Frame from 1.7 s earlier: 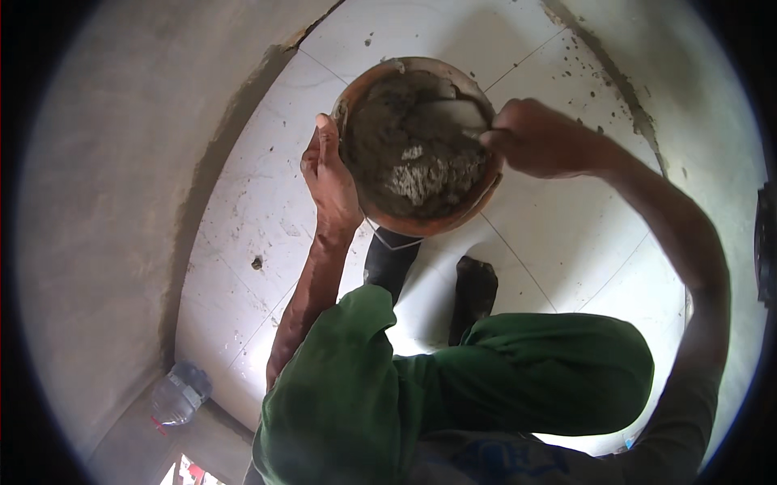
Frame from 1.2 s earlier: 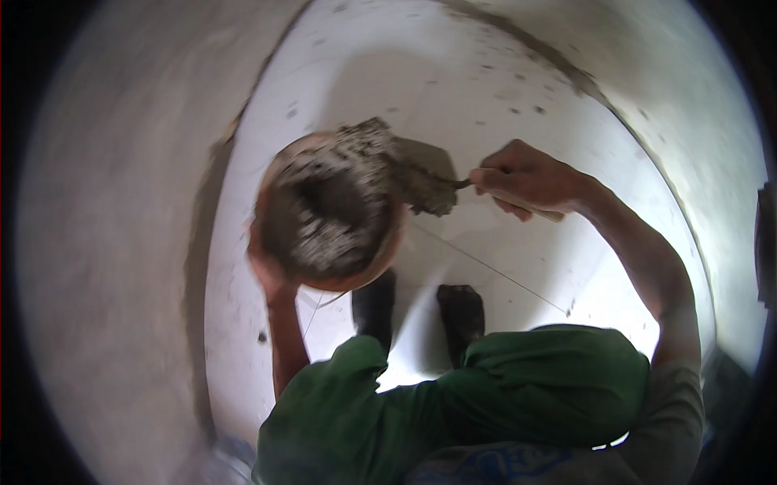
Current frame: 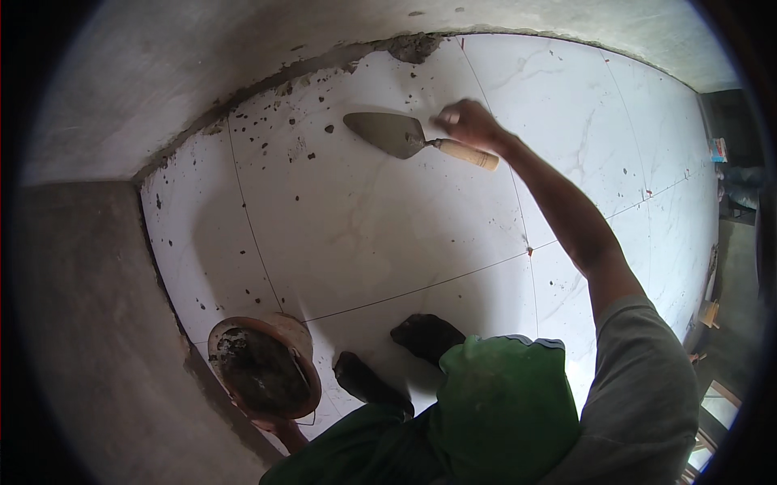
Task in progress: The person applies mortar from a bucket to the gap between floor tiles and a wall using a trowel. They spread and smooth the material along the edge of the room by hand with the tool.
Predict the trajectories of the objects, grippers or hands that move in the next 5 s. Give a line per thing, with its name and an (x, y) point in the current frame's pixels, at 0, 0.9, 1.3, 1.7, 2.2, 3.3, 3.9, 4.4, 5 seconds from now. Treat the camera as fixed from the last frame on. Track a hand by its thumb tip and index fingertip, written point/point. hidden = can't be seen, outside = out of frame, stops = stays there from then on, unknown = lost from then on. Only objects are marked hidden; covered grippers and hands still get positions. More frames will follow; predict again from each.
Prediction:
wooden-handled trowel: (413, 138) (413, 138) (413, 138) (413, 138) (413, 138) (491, 32) (454, 28) (415, 12) (450, 42)
small red tile wedge: (463, 44) hidden hidden hidden (485, 82) stops
right hand: (443, 119)/(449, 123) (470, 51)/(472, 54) (470, 52)/(474, 54) (483, 70)/(487, 75) (484, 89)/(492, 84) (517, 57)/(524, 55) (483, 35)/(483, 31) (449, 36)/(454, 33) (447, 53)/(434, 51)

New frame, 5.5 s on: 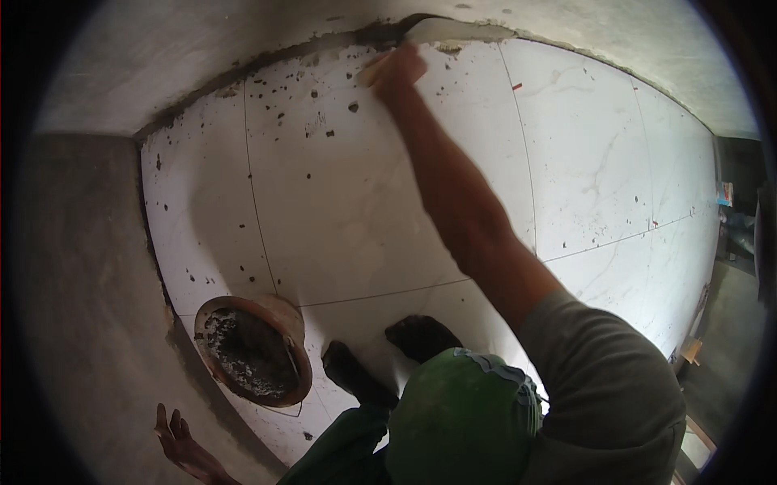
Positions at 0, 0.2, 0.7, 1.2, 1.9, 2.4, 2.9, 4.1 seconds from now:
orange mortar bucket: (253, 349) (253, 349) (253, 349) (253, 349) (253, 349) (253, 349) (253, 349) (281, 420)
wooden-handled trowel: (419, 36) (398, 50) (356, 57) (259, 106) (330, 40) (206, 224) (236, 289) (191, 253)
left hand: (156, 433)/(157, 410) (161, 449)/(161, 426) (182, 461)/(183, 442) (195, 459)/(200, 441) (200, 438)/(206, 418) (249, 468)/(261, 454) (229, 406)/(235, 384) (269, 460)/(274, 448)
right hand: (406, 48)/(392, 52) (384, 63)/(366, 69) (339, 71)/(321, 77) (266, 124)/(265, 130) (354, 57)/(356, 49) (203, 241)/(224, 221) (234, 327)/(235, 309) (191, 306)/(202, 308)

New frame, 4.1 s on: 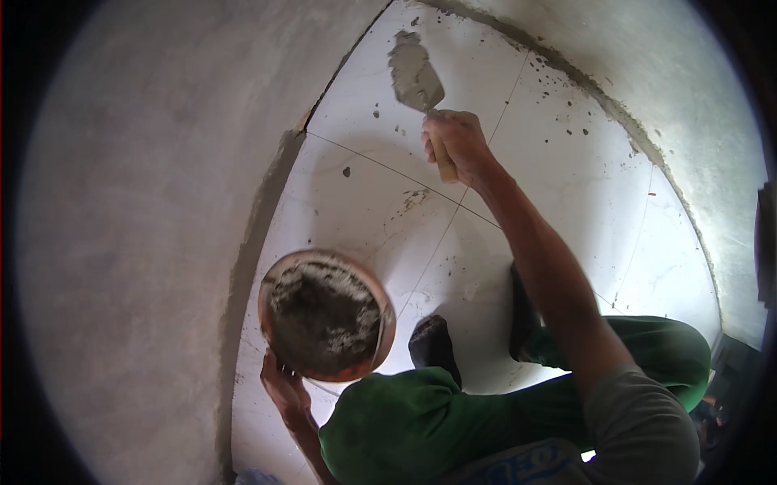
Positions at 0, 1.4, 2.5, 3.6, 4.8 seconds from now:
wooden-handled trowel: (425, 97) (408, 28) (409, 35) (444, 55) (387, 17)
left hand: (267, 352)/(279, 343) (319, 213)/(314, 203) (326, 215)/(321, 208) (333, 223)/(328, 217) (335, 236)/(330, 228)
right hand: (426, 122)/(426, 134) (381, 39)/(380, 48) (376, 54)/(379, 58) (402, 61)/(400, 69) (395, 26)/(391, 35)

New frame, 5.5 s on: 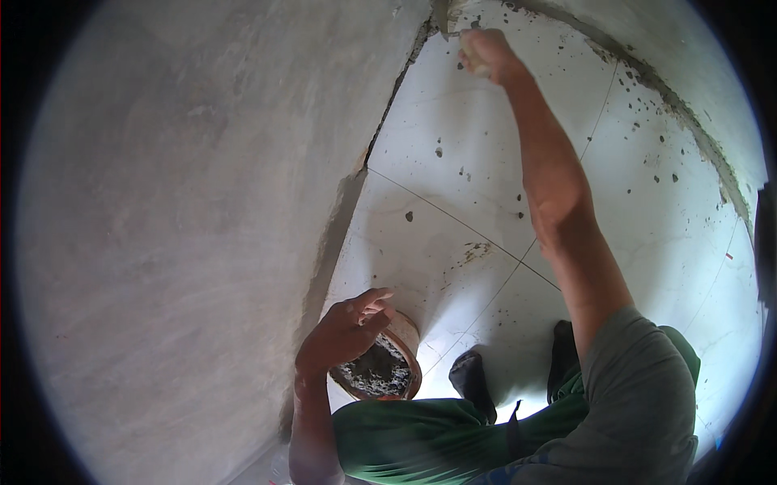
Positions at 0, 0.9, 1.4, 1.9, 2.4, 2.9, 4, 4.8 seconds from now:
wooden-handled trowel: (444, 27) (418, 35) (411, 67) (408, 65) (417, 173) (395, 232) (414, 289) (461, 96)
left hand: (391, 312)/(389, 292) (393, 326)/(388, 303) (399, 324)/(397, 301) (400, 331)/(398, 304) (425, 394)/(425, 335) (298, 371)/(294, 352) (325, 376)/(340, 351) (317, 362)/(334, 352)
right hand: (458, 39)/(458, 48) (437, 47)/(434, 57) (424, 90)/(420, 107) (410, 84)/(408, 99) (433, 198)/(434, 204) (451, 268)/(453, 256) (454, 310)/(468, 320) (446, 138)/(452, 133)

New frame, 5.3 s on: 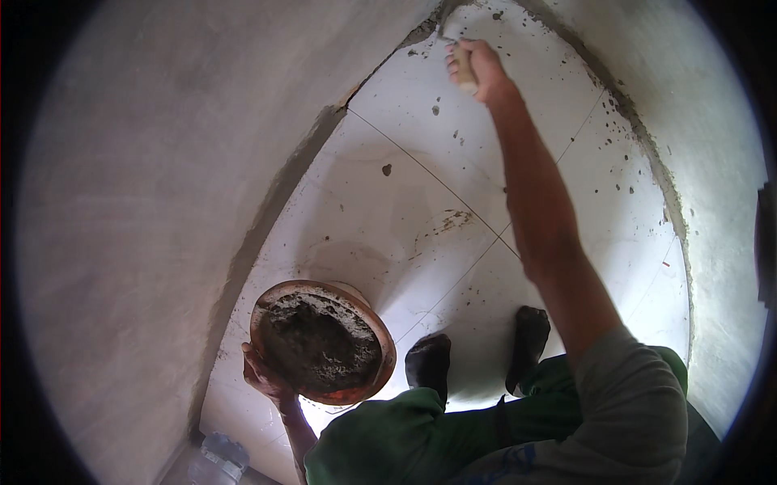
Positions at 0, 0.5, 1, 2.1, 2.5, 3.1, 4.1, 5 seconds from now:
wooden-handled trowel: (447, 32) (415, 60) (391, 170) (402, 203) (513, 151) (444, 60) (381, 142) (408, 304)
left hand: (244, 347)/(261, 335) (241, 346)/(259, 335) (247, 336)/(264, 317) (257, 356)/(274, 333) (256, 358)/(269, 338) (260, 358)/(270, 340) (258, 355)/(273, 333) (264, 365)/(274, 341)
right hand: (460, 43)/(448, 50) (424, 75)/(414, 85) (437, 185)/(439, 190) (435, 244)/(441, 254) (445, 160)/(452, 164) (450, 77)/(436, 86) (414, 146)/(401, 164) (468, 310)/(489, 315)

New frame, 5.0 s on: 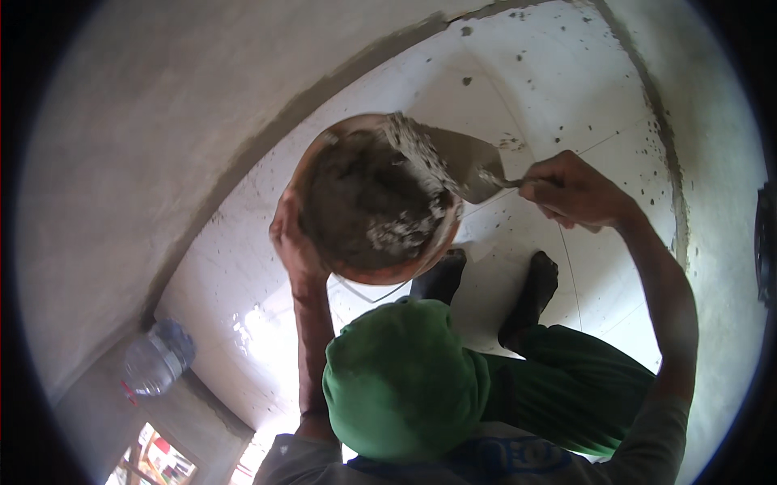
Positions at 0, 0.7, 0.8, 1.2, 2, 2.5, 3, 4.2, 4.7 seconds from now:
orange mortar bucket: (376, 199) (366, 210) (361, 214) (361, 213) (358, 219) (360, 216) (359, 214) (355, 215) (345, 223)
wooden-handled trowel: (474, 172) (512, 64) (494, 37) (481, 51) (440, 50) (463, 49) (427, 57) (446, 37) (483, 18)
left hand: (290, 197)/(309, 181) (276, 214)/(298, 206) (279, 213)/(299, 207) (278, 213)/(299, 206) (270, 217)/(294, 209) (275, 212)/(296, 206) (273, 216)/(292, 209) (273, 215)/(292, 206) (268, 221)/(282, 213)
right hand: (529, 191)/(543, 207) (483, 75)/(485, 83) (463, 57)/(465, 66) (495, 67)/(477, 76) (459, 62)/(440, 72) (473, 60)/(455, 69) (438, 70)/(419, 82) (461, 46)/(443, 53) (496, 24)/(482, 31)

